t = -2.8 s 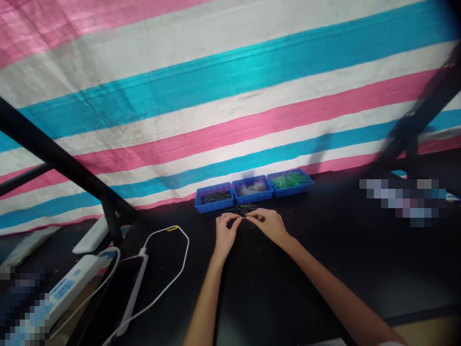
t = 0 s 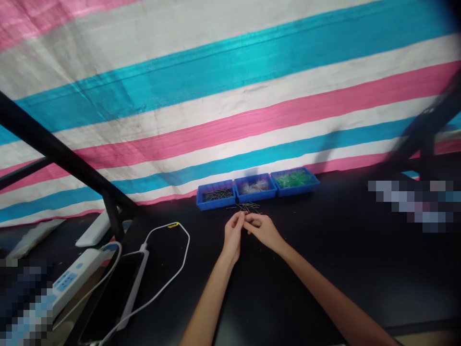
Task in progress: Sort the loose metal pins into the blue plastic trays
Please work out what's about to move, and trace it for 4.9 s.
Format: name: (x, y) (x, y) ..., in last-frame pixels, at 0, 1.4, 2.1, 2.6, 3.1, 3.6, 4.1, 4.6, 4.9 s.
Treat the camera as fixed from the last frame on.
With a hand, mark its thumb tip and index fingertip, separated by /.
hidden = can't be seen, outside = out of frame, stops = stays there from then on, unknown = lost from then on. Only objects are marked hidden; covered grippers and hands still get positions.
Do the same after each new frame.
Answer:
thin metal pin: (244, 217) (240, 209) (247, 211) (249, 216) (248, 215) (245, 217) (254, 213) (248, 212) (249, 212)
left hand: (243, 214)/(247, 212) (223, 211)/(225, 208) (232, 218)/(235, 215) (247, 219)/(244, 210) (249, 221)/(244, 212) (244, 217)/(240, 213) (254, 221)/(252, 217) (246, 216)/(243, 213) (248, 218)/(245, 213)
right hand: (243, 223)/(240, 222) (244, 211)/(242, 210) (251, 215)/(248, 211) (253, 217)/(250, 218) (253, 215)/(249, 218) (250, 224)/(245, 222) (255, 211)/(251, 212) stops

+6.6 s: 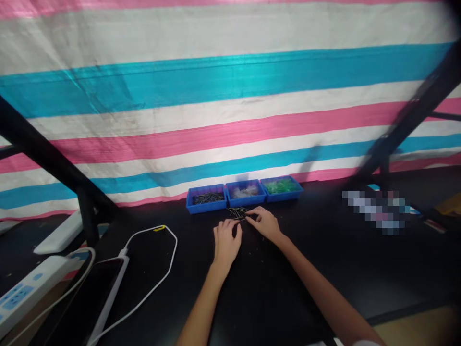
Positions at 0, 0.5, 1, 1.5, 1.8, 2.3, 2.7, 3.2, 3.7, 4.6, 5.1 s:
thin metal pin: hidden (246, 217) (248, 218) (240, 223) (241, 217) (245, 215) (248, 210) (228, 193) hidden hidden hidden
thin metal pin: hidden hidden hidden hidden hidden hidden hidden hidden (242, 221) (251, 219) (251, 221)
left hand: (239, 226)/(242, 222) (241, 224)/(243, 221) (244, 224)/(244, 222) (240, 220)/(238, 219) (238, 220)/(236, 218) (248, 230)/(247, 222) (241, 226)/(240, 231) (241, 227)/(236, 233) (237, 226)/(237, 227) (250, 229)/(251, 223) (251, 227)/(251, 223)
right hand: (249, 218)/(247, 215) (249, 219)/(248, 218) (251, 215)/(249, 210) (240, 226)/(235, 227) (244, 218)/(241, 220) (249, 214)/(245, 215) (253, 210)/(248, 210) (233, 199)/(228, 193) (247, 222)/(244, 220) (255, 219)/(249, 217) (253, 219)/(250, 220)

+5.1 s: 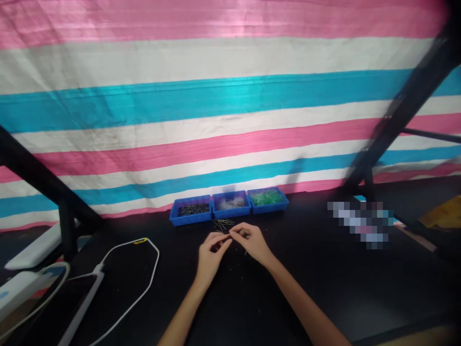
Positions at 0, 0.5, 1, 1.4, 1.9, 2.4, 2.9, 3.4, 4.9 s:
thin metal pin: (230, 235) (229, 235) (224, 240) (228, 234) (207, 211) hidden hidden hidden hidden
thin metal pin: hidden hidden hidden hidden hidden (218, 233) (229, 234) (226, 235) (228, 227)
left hand: (230, 242)/(231, 237) (226, 240)/(225, 237) (223, 238)/(222, 236) (226, 241)/(225, 237) (217, 240)/(218, 241) (219, 241)/(218, 242) (229, 244)/(229, 241) (223, 240)/(224, 236) (217, 241)/(220, 230)
right hand: (232, 234)/(230, 234) (231, 233)/(230, 232) (223, 246)/(222, 248) (231, 232)/(229, 231) (209, 215)/(206, 211) (221, 235)/(219, 234) (234, 235)/(229, 232) (229, 237)/(227, 238) (232, 231)/(229, 228)

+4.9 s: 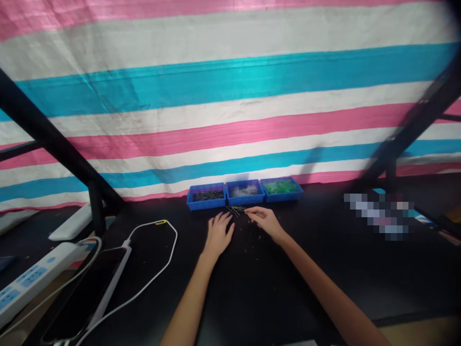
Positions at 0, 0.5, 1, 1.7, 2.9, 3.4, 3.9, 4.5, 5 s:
thin metal pin: hidden hidden hidden (243, 226) (242, 225) (236, 211) (240, 210) (248, 213) hidden
left hand: (233, 224)/(235, 215) (236, 224)/(237, 215) (238, 224)/(237, 221) (239, 228)/(238, 226) (240, 223)/(241, 222) (229, 222)/(226, 214) (234, 225)/(236, 216) (235, 224)/(239, 218) (238, 225)/(241, 226)
right hand: (248, 215)/(245, 213) (254, 216)/(250, 214) (253, 220)/(248, 217) (248, 228)/(246, 225) (243, 228)/(243, 229) (237, 208)/(236, 210) (244, 213)/(242, 210) (253, 218)/(249, 215) (247, 226)/(244, 224)

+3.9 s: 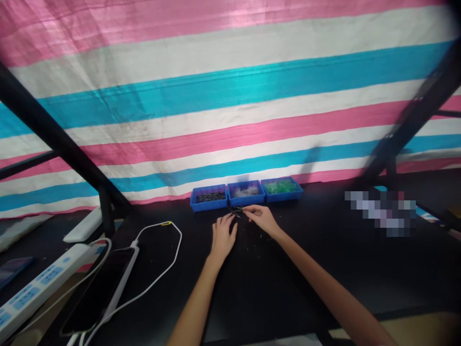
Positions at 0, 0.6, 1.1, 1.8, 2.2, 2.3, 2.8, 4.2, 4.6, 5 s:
thin metal pin: hidden hidden (243, 223) (245, 217) (248, 219) (248, 220) (232, 203) hidden hidden hidden
thin metal pin: hidden hidden hidden hidden hidden hidden hidden (239, 222) (239, 212) (233, 208)
left hand: (236, 224)/(237, 216) (236, 223)/(240, 217) (239, 225)/(243, 225) (243, 221)/(243, 219) (246, 225)/(245, 223) (248, 226)/(247, 224) (238, 223)/(237, 223) (239, 219)/(239, 221) (237, 217)/(236, 217) (231, 220)/(230, 218)
right hand: (245, 212)/(243, 209) (254, 217)/(250, 214) (248, 225)/(245, 223) (249, 219)/(247, 221) (251, 219)/(247, 219) (250, 217)/(247, 217) (235, 204)/(232, 205) (240, 225)/(239, 227) (240, 212)/(238, 214) (236, 210)/(236, 210)

